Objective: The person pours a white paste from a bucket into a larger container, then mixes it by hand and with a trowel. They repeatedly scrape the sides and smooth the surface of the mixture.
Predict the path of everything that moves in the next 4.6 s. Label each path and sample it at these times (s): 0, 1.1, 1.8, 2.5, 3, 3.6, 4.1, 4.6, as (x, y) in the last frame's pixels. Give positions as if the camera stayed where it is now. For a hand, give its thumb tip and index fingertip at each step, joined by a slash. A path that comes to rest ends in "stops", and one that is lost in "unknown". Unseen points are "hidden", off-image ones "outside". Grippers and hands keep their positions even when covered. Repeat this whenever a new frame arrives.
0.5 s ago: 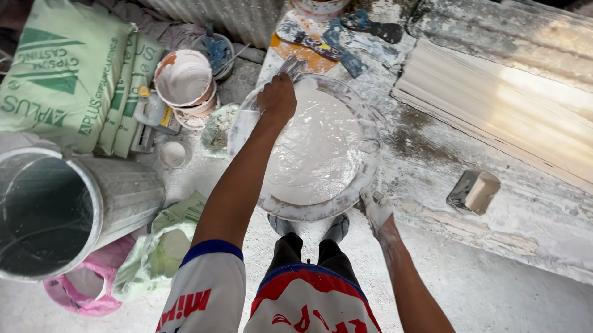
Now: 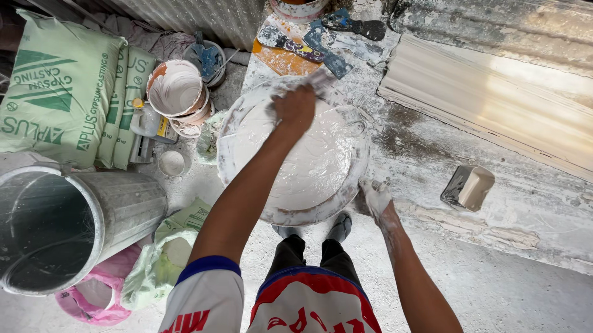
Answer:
maroon flat scraper smeared with plaster: (317, 82) (357, 162) (351, 149) (311, 210) (236, 179) (243, 173) (312, 205) (381, 164)
left hand: (305, 104)/(305, 93) (341, 166)/(348, 155) (333, 157)/(347, 147) (302, 215)/(318, 210) (227, 198)/(226, 182) (240, 198)/(238, 184) (305, 227)/(307, 210) (378, 166)/(373, 152)
right hand: (362, 180)/(380, 188) (362, 181)/(362, 183) (364, 197)/(349, 196) (391, 176)/(372, 177) (377, 171)/(368, 169) (354, 203)/(353, 208) (350, 211)/(362, 209) (437, 223)/(418, 220)

